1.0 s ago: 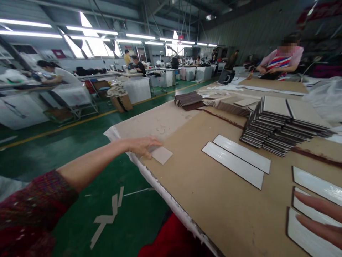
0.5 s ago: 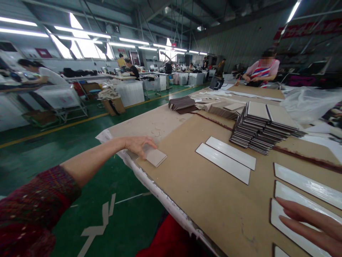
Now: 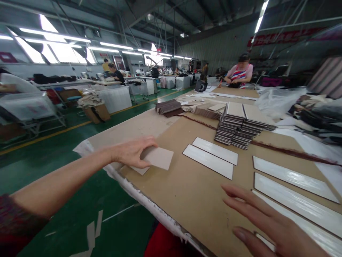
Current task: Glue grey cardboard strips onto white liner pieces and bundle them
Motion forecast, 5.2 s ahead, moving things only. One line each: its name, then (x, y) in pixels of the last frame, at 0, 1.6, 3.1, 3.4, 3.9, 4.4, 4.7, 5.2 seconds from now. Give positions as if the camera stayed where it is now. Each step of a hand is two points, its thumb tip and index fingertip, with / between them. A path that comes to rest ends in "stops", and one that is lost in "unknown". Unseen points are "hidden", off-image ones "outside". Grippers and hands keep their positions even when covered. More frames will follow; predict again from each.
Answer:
grey cardboard strip: (152, 156) hidden (192, 196) (191, 196) (186, 195) stops
white glued liner piece: (208, 161) (202, 180) (185, 205) (184, 206) (183, 207) (183, 208) (182, 207) (185, 208)
left hand: (150, 165)/(158, 151) (181, 172)/(190, 150) (162, 187)/(168, 167) (162, 185)/(169, 167) (162, 187)/(171, 177) (162, 188)/(171, 177) (162, 188)/(171, 177) (172, 207)/(181, 190)

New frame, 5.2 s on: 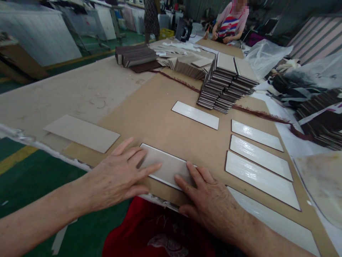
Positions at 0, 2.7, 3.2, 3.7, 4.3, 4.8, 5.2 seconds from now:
grey cardboard strip: (82, 133) (82, 133) (82, 133) (82, 133) (82, 133) (90, 133) (91, 129)
white glued liner piece: (195, 114) (195, 114) (195, 114) (191, 113) (159, 161) (169, 165) (169, 165)

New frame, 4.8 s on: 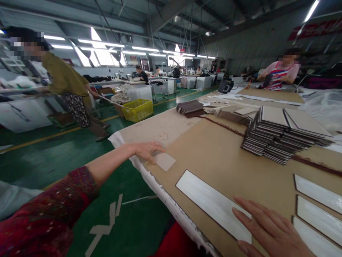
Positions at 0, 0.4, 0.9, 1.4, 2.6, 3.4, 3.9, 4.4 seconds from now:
grey cardboard strip: (159, 156) (160, 154) (197, 188) (246, 176) (212, 200) (209, 198) (207, 197) (206, 197)
white glued liner piece: (213, 203) (213, 203) (213, 203) (213, 203) (207, 213) (205, 213) (202, 210) (201, 210)
left hand: (155, 164)/(165, 153) (155, 160)/(164, 150) (191, 197)/(206, 176) (198, 183)/(207, 159) (178, 188)/(181, 189) (178, 189)/(184, 186) stops

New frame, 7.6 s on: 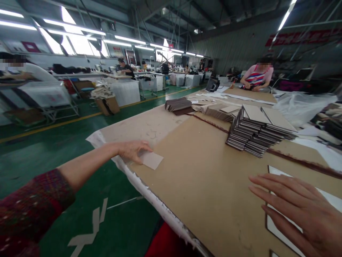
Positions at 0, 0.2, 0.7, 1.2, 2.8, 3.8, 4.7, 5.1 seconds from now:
grey cardboard strip: (145, 156) (144, 154) (256, 230) (265, 204) hidden outside (240, 239) (242, 238)
white glued liner piece: outside outside outside outside outside (222, 232) (231, 252) (228, 253)
left hand: (143, 163)/(153, 155) (147, 160)/(157, 153) (231, 231)/(248, 212) (241, 205)/(244, 187) (234, 251)/(250, 230) (202, 226)/(213, 196) (200, 218)/(208, 192) (201, 219)/(209, 197)
right hand: (270, 209)/(248, 189) (287, 228)/(265, 204) outside/(258, 220) (280, 242)/(263, 222) unknown

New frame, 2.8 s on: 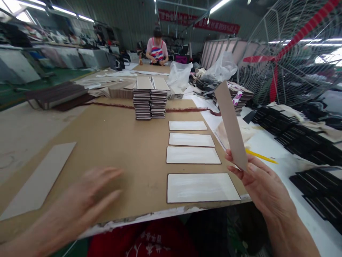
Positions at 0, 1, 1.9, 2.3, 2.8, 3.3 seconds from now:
grey cardboard strip: (231, 126) (174, 175) (148, 184) (141, 185) (139, 185) (138, 186)
white glued liner piece: (202, 188) (141, 189) (143, 196) (148, 196) (143, 197) (142, 197)
left hand: (131, 200)/(139, 175) (109, 206)/(115, 173) (103, 202)/(107, 174) (104, 203)/(110, 177) (106, 203)/(113, 182) (106, 203)/(113, 183)
right hand: (244, 162)/(235, 152) (203, 195)/(197, 172) (175, 189)/(166, 171) (175, 189)/(165, 172) (173, 191)/(163, 175) (174, 192)/(163, 176)

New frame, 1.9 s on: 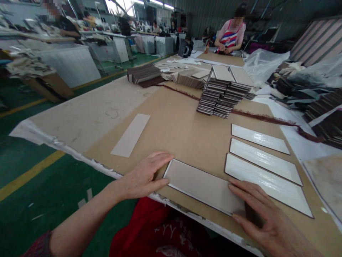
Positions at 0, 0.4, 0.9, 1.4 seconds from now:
grey cardboard strip: (204, 186) (203, 186) (198, 184) (197, 184)
white glued liner piece: (199, 196) (198, 196) (193, 194) (191, 193)
left hand: (168, 182)/(175, 158) (169, 182)/(177, 162) (168, 182)/(176, 166) (167, 182)/(175, 167)

